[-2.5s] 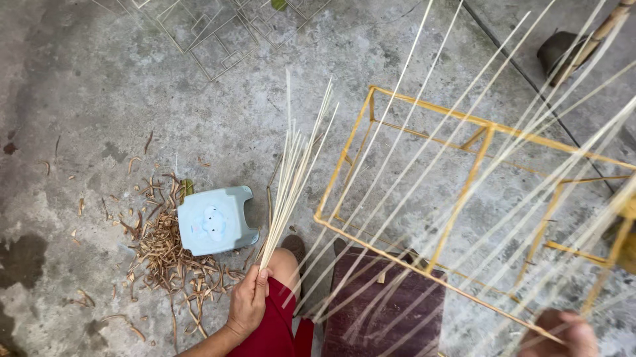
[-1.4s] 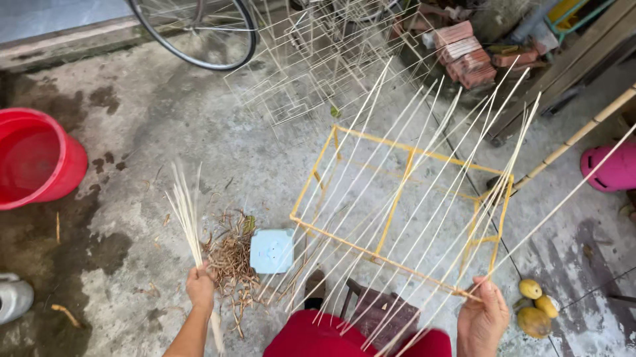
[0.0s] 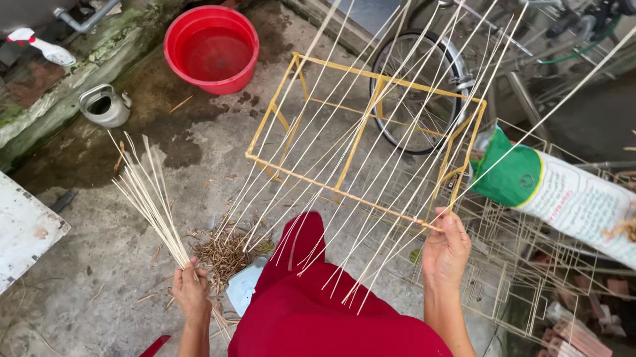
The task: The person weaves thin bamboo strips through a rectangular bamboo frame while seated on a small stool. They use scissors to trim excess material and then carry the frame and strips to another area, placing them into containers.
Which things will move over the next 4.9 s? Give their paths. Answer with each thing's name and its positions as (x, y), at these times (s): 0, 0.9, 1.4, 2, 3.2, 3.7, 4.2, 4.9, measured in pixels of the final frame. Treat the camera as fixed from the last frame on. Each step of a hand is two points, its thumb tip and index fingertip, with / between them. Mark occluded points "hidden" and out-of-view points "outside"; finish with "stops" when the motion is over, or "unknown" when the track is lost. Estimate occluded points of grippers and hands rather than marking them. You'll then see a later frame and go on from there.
rectangular bamboo frame with woven strips: (363, 139) (337, 20) outside outside outside outside outside outside
bundle of short thin bamboo strips: (164, 228) (188, 17) outside outside outside outside outside outside
left hand: (189, 264)/(193, 259) (205, 80)/(213, 81) (236, 21)/(242, 23) outside outside outside outside outside
right hand: (450, 219)/(443, 211) (394, 60)/(389, 58) outside outside outside outside outside outside

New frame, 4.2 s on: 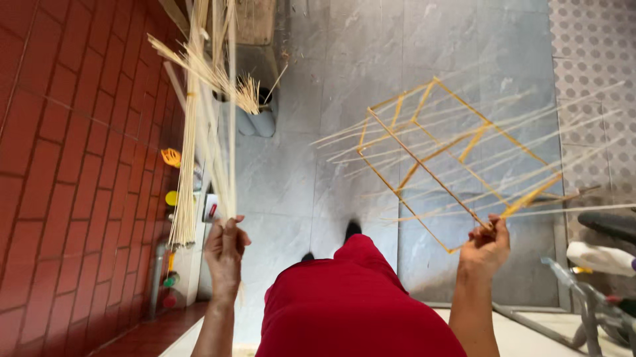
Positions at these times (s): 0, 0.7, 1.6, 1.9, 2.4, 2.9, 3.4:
rectangular bamboo frame with woven strips: (452, 159) (465, 48) outside outside outside outside outside
bundle of short thin bamboo strips: (219, 159) (263, 91) outside outside outside outside outside
left hand: (231, 221)/(244, 219) (274, 134)/(281, 135) outside outside outside outside outside
right hand: (504, 221)/(494, 221) (495, 98)/(487, 100) (510, 2)/(503, 7) outside outside outside outside

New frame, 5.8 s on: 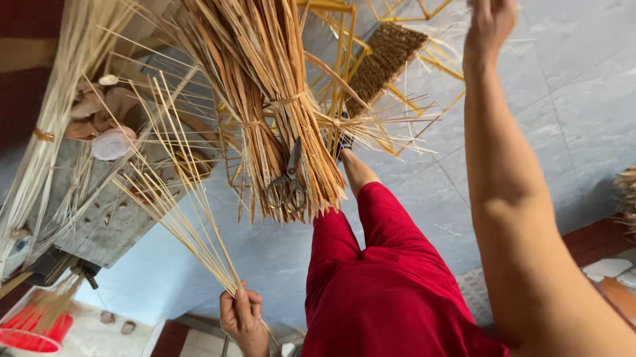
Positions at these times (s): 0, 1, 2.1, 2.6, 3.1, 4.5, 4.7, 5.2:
rectangular bamboo frame with woven strips: (402, 50) (378, 90) (378, 90) (378, 90) (378, 90) hidden hidden hidden
bundle of short thin bamboo strips: (199, 228) (203, 277) (292, 309) (228, 341) (206, 336) (151, 322) (155, 298) (138, 257)
bundle of long thin bamboo strips: hidden hidden hidden (207, 330) (168, 335) (82, 265) (96, 257) (113, 241)
left hand: (240, 288)/(245, 283) (236, 320)/(241, 317) (324, 334)/(329, 326) outside/(283, 347) (253, 351)/(258, 345) (163, 321)/(166, 311) (164, 297)/(167, 287) (139, 253)/(146, 244)
right hand: outside (378, 199)/(373, 190) (281, 311)/(283, 301) (220, 333)/(228, 331) (191, 345)/(194, 343) (87, 268)/(99, 262) (100, 259)/(110, 253) (109, 241)/(116, 235)

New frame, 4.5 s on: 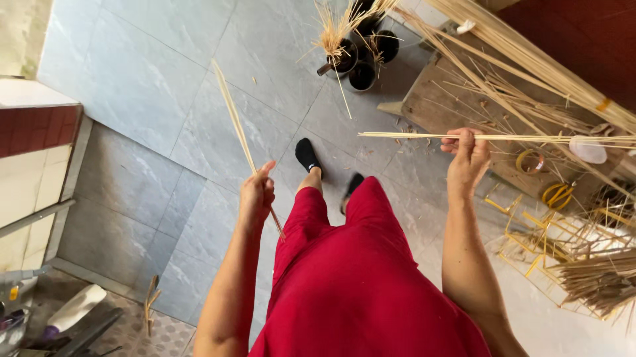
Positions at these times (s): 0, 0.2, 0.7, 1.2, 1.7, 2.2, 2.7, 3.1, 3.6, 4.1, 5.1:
bundle of short thin bamboo strips: (245, 149) (258, 134) (284, 89) (298, 57) (291, 44) (292, 52) (284, 45) (288, 37) (289, 41) (298, 42) (387, 96)
bundle of long thin bamboo strips: (497, 138) (488, 138) (455, 123) (433, 97) (439, 92) (434, 85) (412, 76) (373, 32) (365, 26) stops
left hand: (265, 168)/(274, 165) (273, 149)/(282, 146) (302, 95)/(303, 96) (313, 74)/(319, 73) (312, 58)/(315, 60) (310, 59)/(314, 59) (301, 57)/(308, 56) (305, 53)/(311, 54) (307, 61)/(315, 58) (314, 62)/(319, 61) (338, 129)/(342, 136)
right hand: (469, 131)/(457, 132) (461, 134)/(451, 135) (446, 124)/(439, 124) (457, 105)/(451, 104) (472, 97)/(464, 94) (471, 89)/(463, 88) (433, 57)/(428, 56) (364, 23)/(364, 24) (352, 26)/(353, 26) (352, 31)/(345, 22) (358, 121)/(352, 112)

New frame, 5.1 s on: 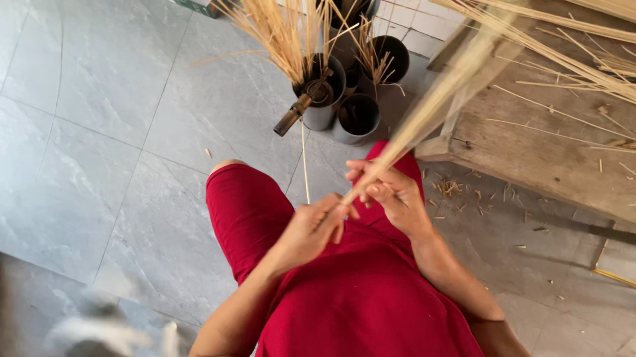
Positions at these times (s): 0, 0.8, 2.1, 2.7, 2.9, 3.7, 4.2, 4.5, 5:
bundle of short thin bamboo strips: (412, 134) (547, 37) (412, 34) (392, 35) stops
left hand: (338, 202)/(349, 213) (327, 184)/(331, 189) (321, 184)/(323, 186) (319, 162)/(317, 158) (317, 162)/(317, 161) (318, 165)/(319, 165) (319, 164)/(319, 165) (324, 168)/(325, 165) (386, 86)/(392, 67)
right hand: (371, 184)/(356, 171) (570, 18)/(546, 22) (394, 57)/(395, 52) (389, 59)/(389, 30) (383, 33)/(386, 13) (388, 34)/(390, 34) (393, 46)/(396, 44) (394, 42)/(399, 38) (465, 10)/(454, 12)

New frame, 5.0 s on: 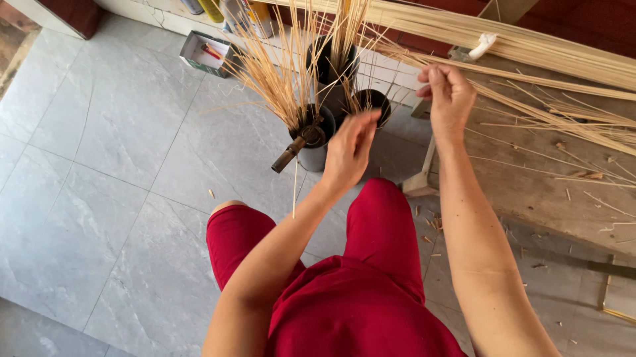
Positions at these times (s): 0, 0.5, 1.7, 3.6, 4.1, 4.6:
bundle of long thin bamboo strips: (346, 35) (346, 35) (346, 35) (343, 11) (387, 23) outside
bundle of wider bamboo sticks: hidden (339, 9) (326, 18) (319, 22) (310, 25) (324, 23)
left hand: (372, 130)/(375, 115) (337, 24)/outside (340, 39)/(333, 37) (344, 55)/(328, 27) (335, 59)/(323, 26) (340, 60)/(338, 47)
right hand: (435, 69)/(426, 71) (427, 74)/(418, 77) (354, 44)/(363, 27) outside outside outside

